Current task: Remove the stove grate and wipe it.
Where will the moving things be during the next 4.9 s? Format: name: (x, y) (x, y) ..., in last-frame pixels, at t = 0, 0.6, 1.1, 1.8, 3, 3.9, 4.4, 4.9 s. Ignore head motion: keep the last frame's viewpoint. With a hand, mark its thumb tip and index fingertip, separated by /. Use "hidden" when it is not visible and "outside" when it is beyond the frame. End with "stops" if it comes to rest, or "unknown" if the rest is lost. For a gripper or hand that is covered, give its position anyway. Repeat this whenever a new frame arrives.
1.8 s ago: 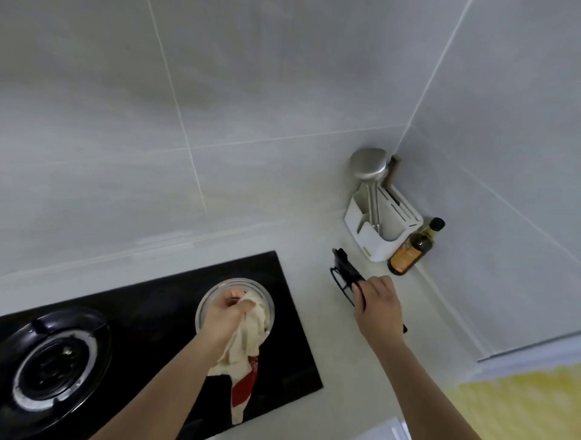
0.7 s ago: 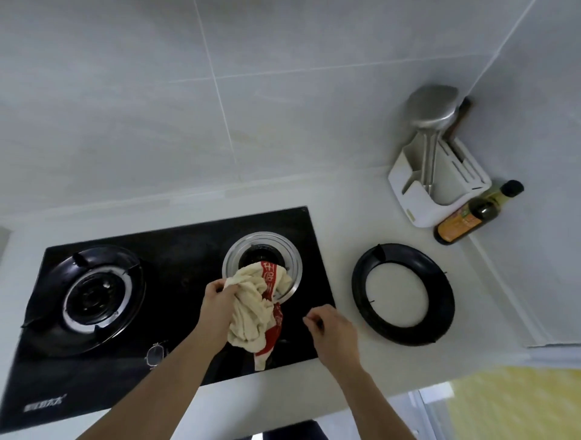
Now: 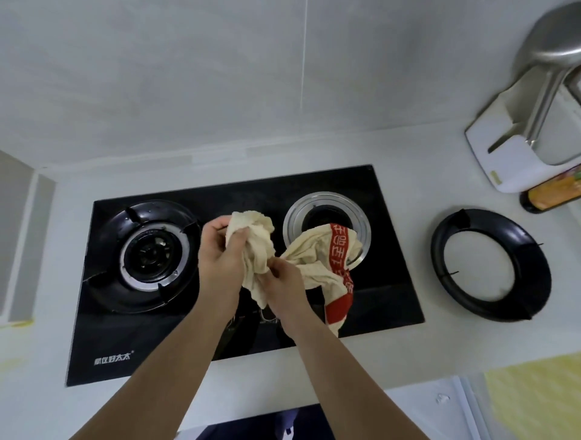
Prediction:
cream rag with red stripe: (295, 259) (282, 264) (270, 232) (377, 200) (298, 269) (313, 306) (375, 294) (384, 218)
left hand: (244, 230)/(237, 220) (280, 267)/(276, 244) (272, 244)/(272, 214) (394, 216)/(409, 198) (303, 310)/(324, 280) (314, 353)/(325, 324) (396, 322)/(407, 304) (399, 228)/(403, 209)
right hand: (256, 266)/(253, 280) (335, 266)/(341, 251) (353, 296)/(391, 242) (349, 292)/(391, 242) (347, 294)/(389, 243) (343, 308)/(344, 303) (424, 313)/(442, 327) (397, 321)/(404, 295)

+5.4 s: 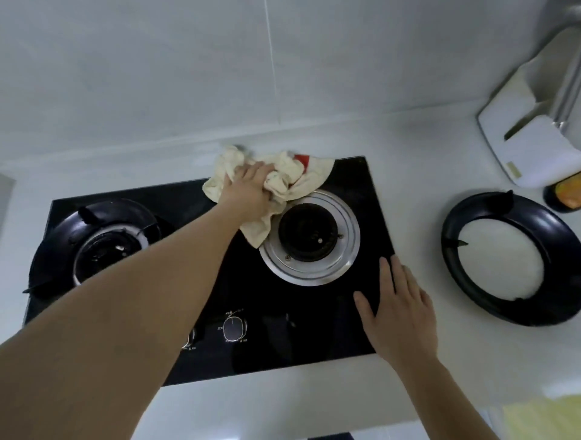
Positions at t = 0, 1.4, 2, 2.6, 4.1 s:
cream rag with red stripe: (263, 186) (231, 283) (249, 190) (204, 268) outside
left hand: (268, 194)/(271, 166) (230, 301)/(243, 275) (272, 190)/(254, 181) (218, 272)/(201, 256) outside
right hand: (362, 288)/(388, 258) (342, 281)/(375, 251) (322, 303)/(374, 250) (320, 305)/(374, 251) (100, 314)/(108, 304)

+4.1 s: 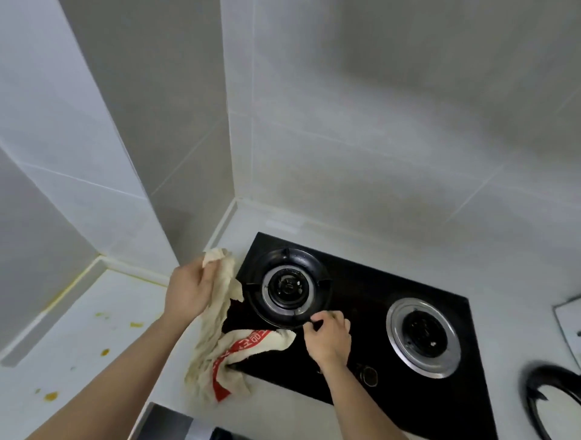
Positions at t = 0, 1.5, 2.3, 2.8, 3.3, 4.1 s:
left hand: (214, 257)/(216, 276) (266, 327)/(285, 302) (267, 333)/(283, 309) (275, 343)/(290, 317) (242, 302)/(254, 291) (246, 300)/(259, 282)
right hand: (307, 322)/(310, 318) (297, 321)/(297, 322) (300, 322)/(299, 324) (296, 320)/(297, 326) (321, 314)/(332, 308) (265, 313)/(276, 324)

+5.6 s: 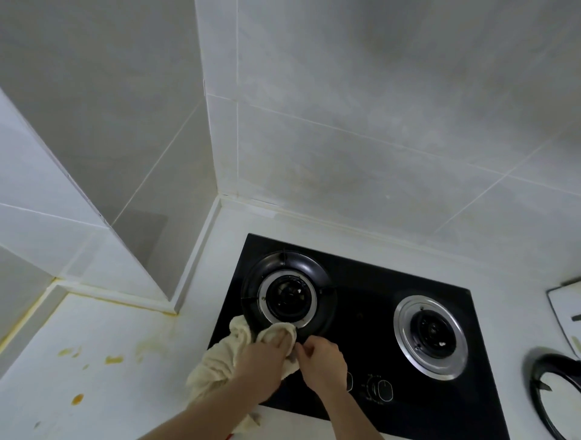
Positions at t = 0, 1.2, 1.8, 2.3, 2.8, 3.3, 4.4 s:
cream rag with red stripe: (234, 361) (233, 369) (232, 374) (230, 373) (230, 363) (230, 371) (232, 372)
left hand: (274, 363)/(289, 329) (253, 368)/(275, 333) (246, 337)/(267, 306) (243, 330)/(254, 295) (236, 318)/(246, 306) (253, 340)/(270, 309) (241, 328)/(260, 306)
right hand: (295, 342)/(305, 358) (278, 342)/(289, 351) (279, 342)/(291, 350) (280, 342)/(292, 352) (305, 341)/(317, 347) (260, 330)/(271, 344) (290, 340)/(300, 349)

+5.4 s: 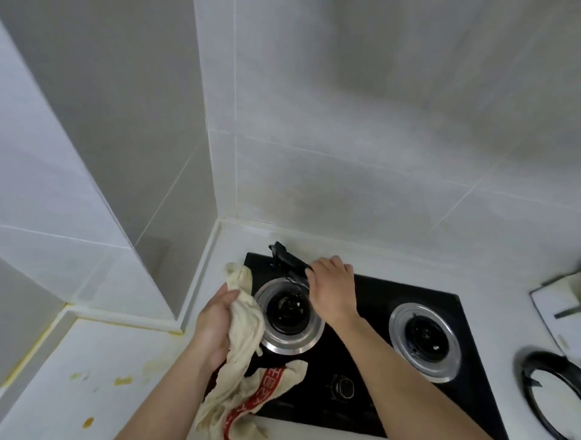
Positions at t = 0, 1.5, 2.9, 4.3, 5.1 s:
cream rag with red stripe: (241, 363) (263, 397) (261, 351) (315, 359) (453, 394)
black round stove grate: (300, 269) (355, 249) (328, 294) (405, 322) (570, 380)
left hand: (239, 292)/(241, 281) (333, 310)/(335, 277) (282, 233)/(292, 246) (347, 303)/(355, 320) (474, 365)/(456, 377)
right hand: (310, 271)/(310, 276) (393, 242)/(377, 266) (368, 270)/(381, 316) (478, 306)/(491, 355) outside

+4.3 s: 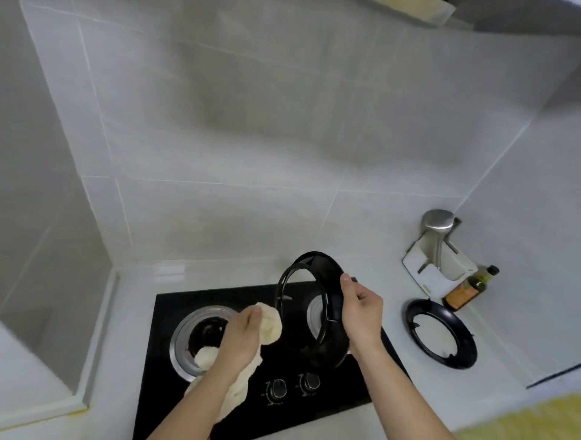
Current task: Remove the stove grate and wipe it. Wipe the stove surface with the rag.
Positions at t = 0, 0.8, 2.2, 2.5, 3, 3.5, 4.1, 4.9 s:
cream rag with red stripe: (238, 367) (357, 353) (321, 365) (267, 383) (170, 384) (187, 405) (171, 382) (174, 301)
black round stove grate: (314, 310) (432, 315) (438, 332) stops
left hand: (257, 307)/(267, 320) (366, 324)/(358, 340) (323, 322)/(322, 324) (267, 357)/(241, 338) (140, 342)/(134, 326) outside/(209, 416) (188, 384)/(173, 364) (186, 295)/(184, 287)
right hand: (345, 275)/(358, 306) (460, 310)/(465, 321) (389, 345)/(386, 337) (319, 375)/(315, 375) (248, 368)/(244, 365) (243, 378)/(267, 322) stops

